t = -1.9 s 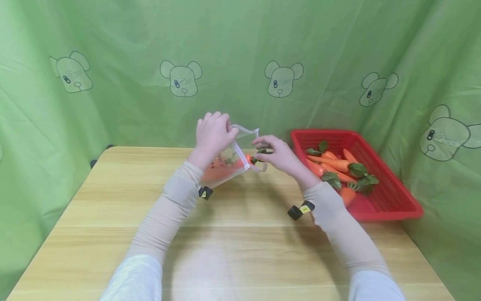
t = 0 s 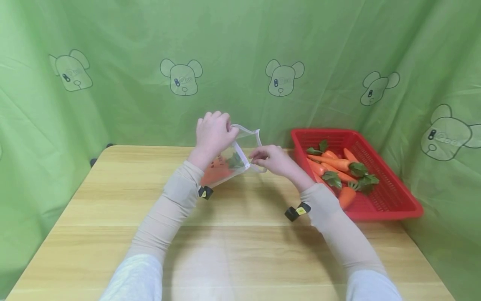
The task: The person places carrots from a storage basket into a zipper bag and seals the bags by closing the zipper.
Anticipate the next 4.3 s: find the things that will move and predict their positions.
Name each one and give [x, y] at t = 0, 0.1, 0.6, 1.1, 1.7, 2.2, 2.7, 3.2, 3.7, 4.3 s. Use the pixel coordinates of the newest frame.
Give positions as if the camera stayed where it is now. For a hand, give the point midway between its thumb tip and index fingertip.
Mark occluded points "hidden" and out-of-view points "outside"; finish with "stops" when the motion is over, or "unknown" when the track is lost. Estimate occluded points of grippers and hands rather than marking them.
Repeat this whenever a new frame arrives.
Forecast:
orange carrot with short green stalks: [346, 198] [346, 198] [346, 198] [346, 198] [346, 198] [346, 198] [342, 201] [339, 199] [338, 196] [345, 178]
right hand: [264, 159] [266, 158] [289, 152] [314, 151] [335, 161] [346, 182] [348, 195] [344, 198] [341, 199] [352, 178]

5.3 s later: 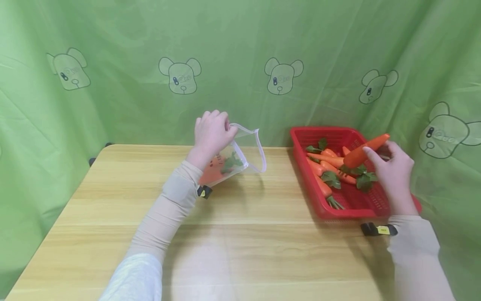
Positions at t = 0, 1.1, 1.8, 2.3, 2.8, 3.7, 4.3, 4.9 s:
orange carrot with short green stalks: [365, 151] [340, 135] [288, 138] [263, 148] [247, 156] [224, 169] [219, 170] [219, 170]
right hand: [377, 146] [359, 128] [308, 130] [284, 140] [273, 145] [257, 160] [271, 149] [309, 135]

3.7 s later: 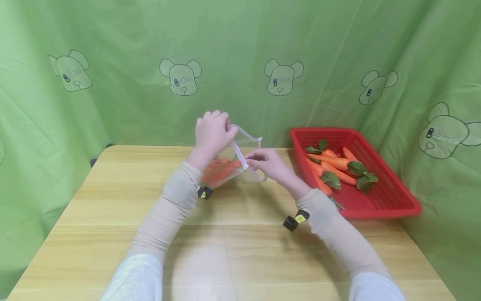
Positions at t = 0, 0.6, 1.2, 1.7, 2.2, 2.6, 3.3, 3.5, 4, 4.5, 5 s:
right hand: [257, 160] [271, 149] [309, 135] [336, 129] [349, 130] [352, 136] [347, 149] [347, 153] [349, 160] [350, 162] [351, 154]

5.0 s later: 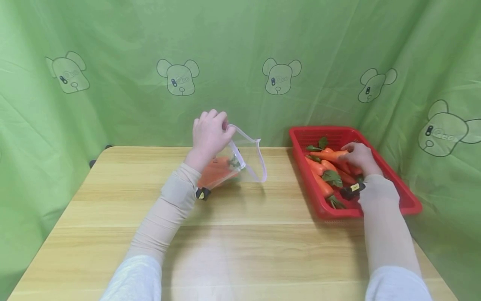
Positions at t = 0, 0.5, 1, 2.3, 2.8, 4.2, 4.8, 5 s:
orange carrot with broad green leaves: [332, 156] [335, 152] [339, 148] [313, 140] [294, 146] [234, 163] [226, 171] [227, 170]
right hand: [350, 153] [353, 147] [359, 143] [340, 137] [320, 141] [261, 155] [265, 152] [274, 149]

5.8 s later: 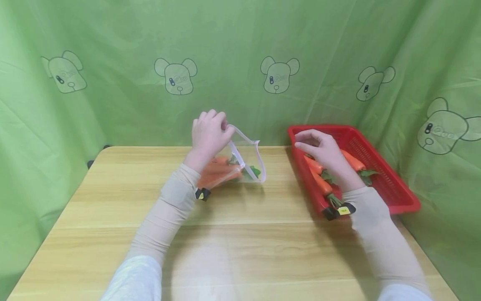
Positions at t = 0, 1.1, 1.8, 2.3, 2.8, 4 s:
orange carrot with broad green leaves: [352, 161] [352, 161] [352, 161] [350, 160] [349, 160] [350, 151]
right hand: [306, 141] [345, 137] [358, 145] [362, 158] [363, 167] [363, 155]

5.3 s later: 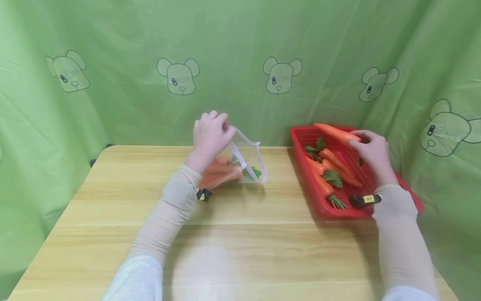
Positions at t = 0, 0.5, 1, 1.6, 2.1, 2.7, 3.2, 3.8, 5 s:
orange carrot with broad green leaves: [339, 135] [326, 134] [309, 137] [277, 151] [252, 157] [234, 164] [229, 165] [225, 166] [220, 169]
right hand: [360, 136] [350, 136] [332, 138] [300, 149] [277, 154] [261, 157] [263, 152] [262, 156] [270, 149]

